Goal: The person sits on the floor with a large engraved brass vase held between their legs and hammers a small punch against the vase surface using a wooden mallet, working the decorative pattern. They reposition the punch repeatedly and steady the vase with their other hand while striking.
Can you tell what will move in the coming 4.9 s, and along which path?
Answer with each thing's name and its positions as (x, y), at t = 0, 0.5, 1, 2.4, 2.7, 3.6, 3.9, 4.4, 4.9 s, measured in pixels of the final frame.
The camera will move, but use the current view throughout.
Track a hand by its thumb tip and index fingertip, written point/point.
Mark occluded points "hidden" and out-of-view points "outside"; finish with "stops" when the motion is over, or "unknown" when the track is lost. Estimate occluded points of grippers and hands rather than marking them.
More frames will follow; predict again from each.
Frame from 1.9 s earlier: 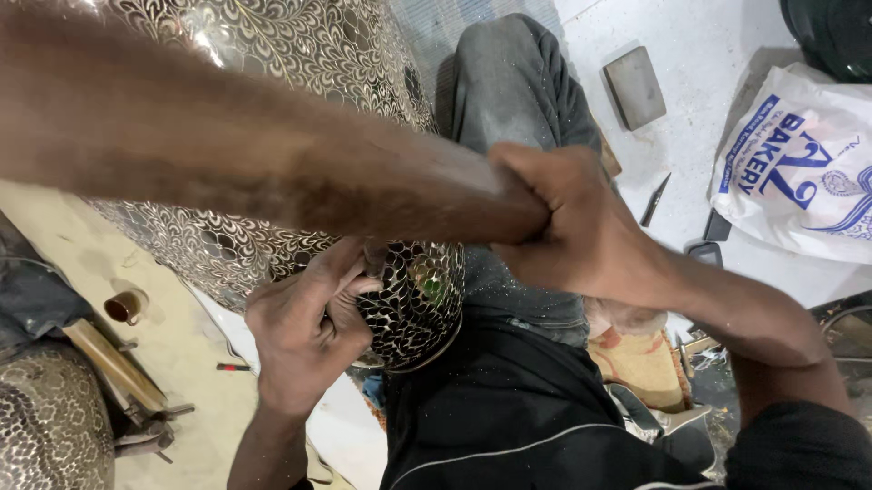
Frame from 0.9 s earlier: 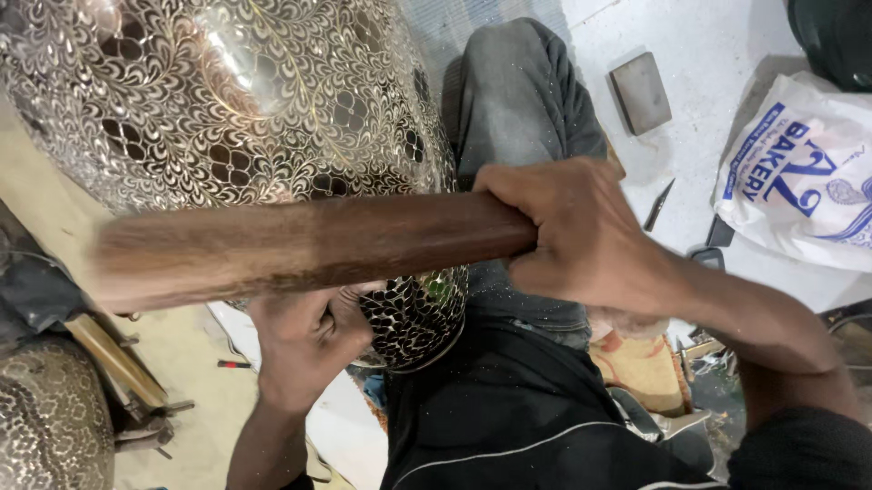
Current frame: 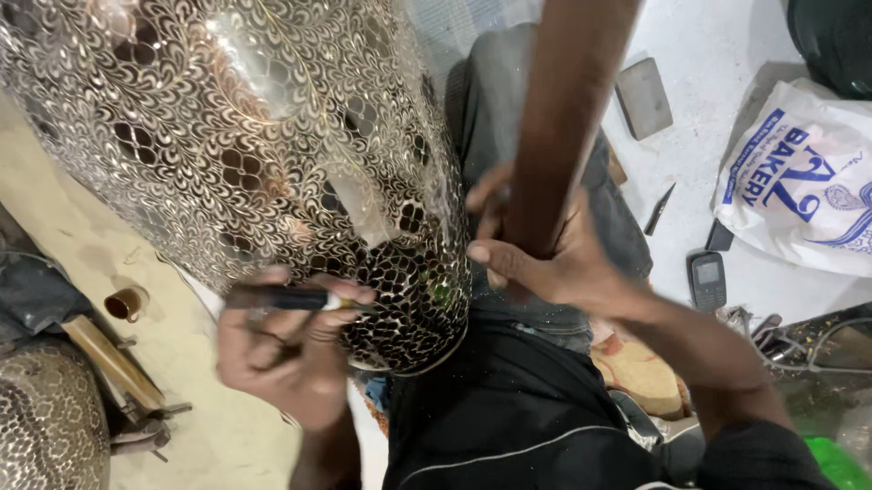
long wooden mallet stick: (565, 109) (311, 242) (261, 278) (253, 322) (273, 289) (215, 343) (222, 337) (221, 327) (243, 311)
small metal punch: (293, 298) (326, 303) hidden hidden hidden hidden hidden hidden hidden
large engraved brass vase: (259, 136) (255, 104) stops
left hand: (339, 297)/(301, 241) (333, 316)/(295, 298) (334, 304)/(330, 321) (330, 292)/(323, 304) (327, 297)/(320, 304) (342, 305)/(330, 295) (333, 297)/(328, 309) (330, 294)/(322, 302) (329, 297)/(325, 293)
right hand: (478, 245)/(486, 223) (504, 252)/(478, 200) (484, 271)/(439, 226) (437, 243)/(443, 228) (435, 259)/(432, 226) (402, 265)/(398, 231) (438, 257)/(430, 240) (416, 256)/(400, 240) (427, 253)/(403, 222)

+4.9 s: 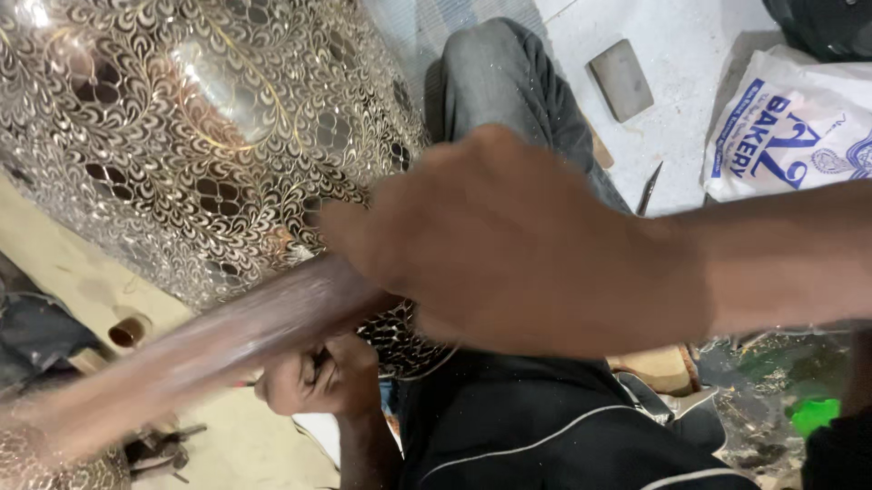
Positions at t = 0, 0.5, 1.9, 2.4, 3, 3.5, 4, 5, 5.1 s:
long wooden mallet stick: (232, 338) (236, 328) (221, 289) (257, 257) (257, 287) (278, 274) (273, 351) (274, 290) (271, 298)
left hand: (323, 310)/(319, 307) (322, 310)/(326, 321) (309, 310)/(290, 307) (332, 294)/(326, 290) (338, 301)/(323, 304) (359, 279)/(330, 279) (356, 285)/(339, 296) (338, 287)/(352, 330) (336, 292)/(349, 334)
right hand: (411, 261)/(384, 233) (413, 264)/(378, 234) (433, 266)/(419, 230) (457, 263)/(418, 209) (471, 266)/(449, 239) (495, 261)/(450, 206) (490, 282)/(462, 236) (504, 265)/(467, 224) (503, 266)/(456, 213)

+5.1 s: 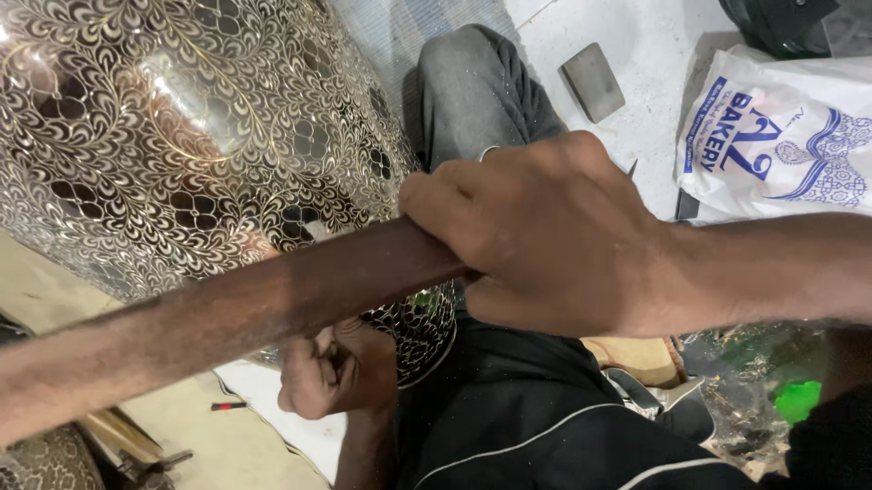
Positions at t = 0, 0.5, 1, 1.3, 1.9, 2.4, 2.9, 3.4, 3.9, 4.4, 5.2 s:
long wooden mallet stick: (252, 308) (261, 371) (229, 375) (231, 356) (224, 383) (221, 367) (271, 346) (274, 334) (318, 84) (233, 260) (239, 326)
small metal punch: hidden hidden hidden hidden hidden hidden hidden hidden (261, 300) (314, 304) hidden
large engraved brass vase: (204, 140) (204, 140) (204, 140) (204, 140) (204, 140) (204, 140) (204, 140) (204, 140) (201, 146) (172, 140) (172, 140)
left hand: (320, 301)/(336, 343) (359, 293)/(349, 312) (343, 298)/(325, 298) (342, 297)/(322, 293) (355, 288)/(320, 289) (349, 297)/(328, 296) (341, 308)/(331, 307) (334, 312)/(335, 308) (292, 300)/(261, 284) (320, 295)/(291, 287) (320, 290)/(298, 286)
right hand: (487, 265)/(437, 214) (426, 286)/(417, 247) (399, 280)/(412, 255) (423, 271)/(405, 241) (373, 280)/(382, 261) (402, 283)/(401, 250) (417, 266)/(411, 237) (462, 270)/(434, 236) (433, 235)/(436, 203) (485, 259)/(440, 210) (448, 267)/(431, 237)

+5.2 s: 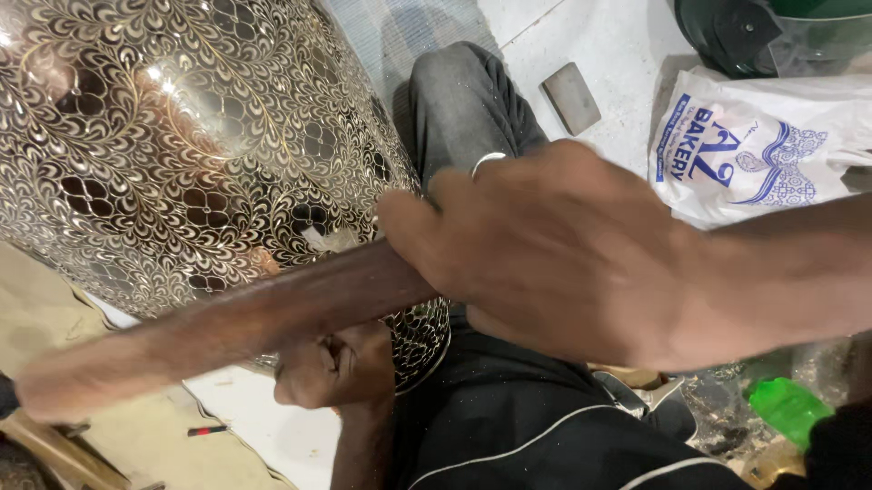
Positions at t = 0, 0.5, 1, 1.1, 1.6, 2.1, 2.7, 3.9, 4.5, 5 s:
long wooden mallet stick: (259, 318) (239, 324) (235, 331) (236, 381) (247, 326) (239, 267) (250, 399) (517, 145) (387, 103) (271, 181)
small metal punch: hidden hidden hidden hidden hidden hidden hidden (206, 345) (255, 284) (321, 263)
large engraved brass vase: (211, 136) (211, 136) (211, 136) (211, 136) (211, 136) (211, 136) (211, 136) (270, 168) (172, 157) (172, 157)
left hand: (322, 294)/(301, 289) (324, 298)/(327, 322) (326, 295)/(318, 311) (339, 294)/(328, 306) (328, 304)/(309, 306) (308, 294)/(296, 295) (385, 292)/(351, 265) (223, 326)/(201, 326) (295, 285)/(242, 262) (318, 259)/(310, 242)
right hand: (458, 260)/(443, 231) (462, 253)/(437, 222) (445, 274)/(417, 236) (451, 287)/(425, 245) (437, 256)/(424, 232) (479, 241)/(449, 219) (453, 300)/(424, 251) (495, 249)/(508, 223) (450, 251)/(458, 209) (517, 240)/(466, 175)

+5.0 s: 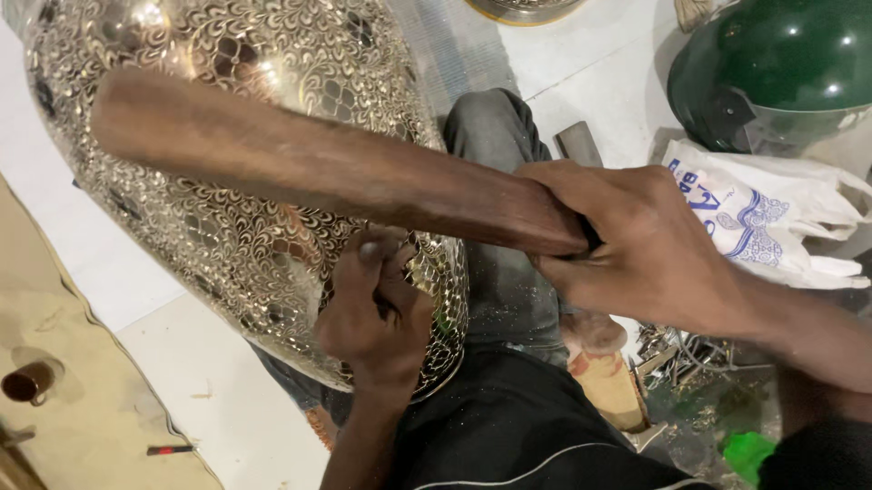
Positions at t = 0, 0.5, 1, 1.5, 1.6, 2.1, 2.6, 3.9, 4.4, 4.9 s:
long wooden mallet stick: (347, 170) (317, 253) (326, 253) (344, 242) (301, 255) (309, 246) (525, 121) (220, 375) (156, 458) (207, 420)
small metal punch: (380, 250) hidden hidden hidden hidden hidden (209, 335) hidden hidden hidden
large engraved brass vase: (259, 163) (259, 163) (259, 163) (259, 163) (259, 163) (259, 163) (282, 171) (226, 193) stops
left hand: (376, 247)/(375, 229) (408, 263)/(381, 264) (367, 260)/(360, 250) (361, 265)/(359, 251) (379, 276)/(376, 266) (360, 272)/(359, 265) (257, 309)/(199, 315) (329, 330)/(326, 332) (353, 338)/(339, 340) (360, 336)/(340, 343)
right hand: (559, 247)/(523, 184) (549, 271)/(505, 198) (551, 234)/(521, 223) (557, 237)/(512, 232) (564, 243)/(512, 227) (520, 223)/(509, 217) (531, 231)/(543, 202) (478, 329)/(398, 264) (409, 374)/(355, 308) (322, 356)/(348, 317)

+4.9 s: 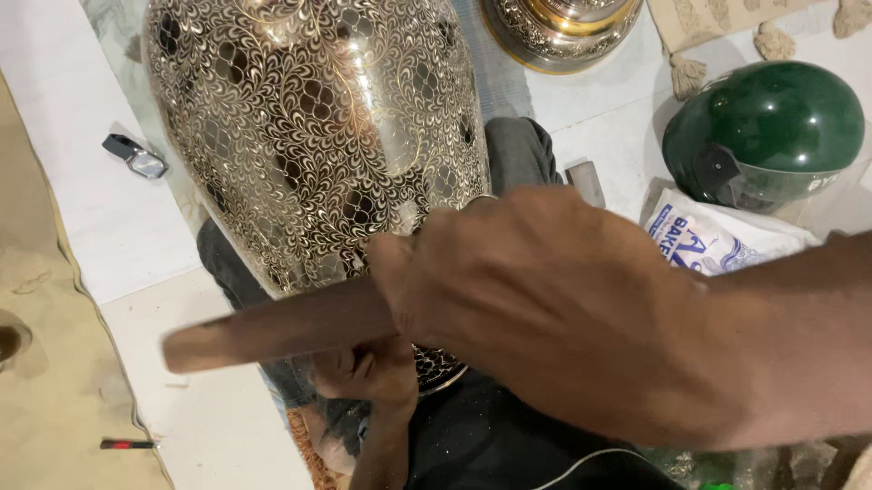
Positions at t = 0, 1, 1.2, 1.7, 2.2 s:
long wooden mallet stick: (307, 321) (286, 322) (304, 318) (251, 303) (304, 304)
left hand: (391, 314)/(369, 320) (362, 320)/(366, 355) (363, 324)/(366, 353) (360, 306)/(369, 343) (362, 303)/(370, 333)
right hand: (414, 278)/(439, 248) (453, 278)/(437, 240) (449, 277)/(445, 237) (486, 268)/(463, 239) (490, 273)/(471, 241)

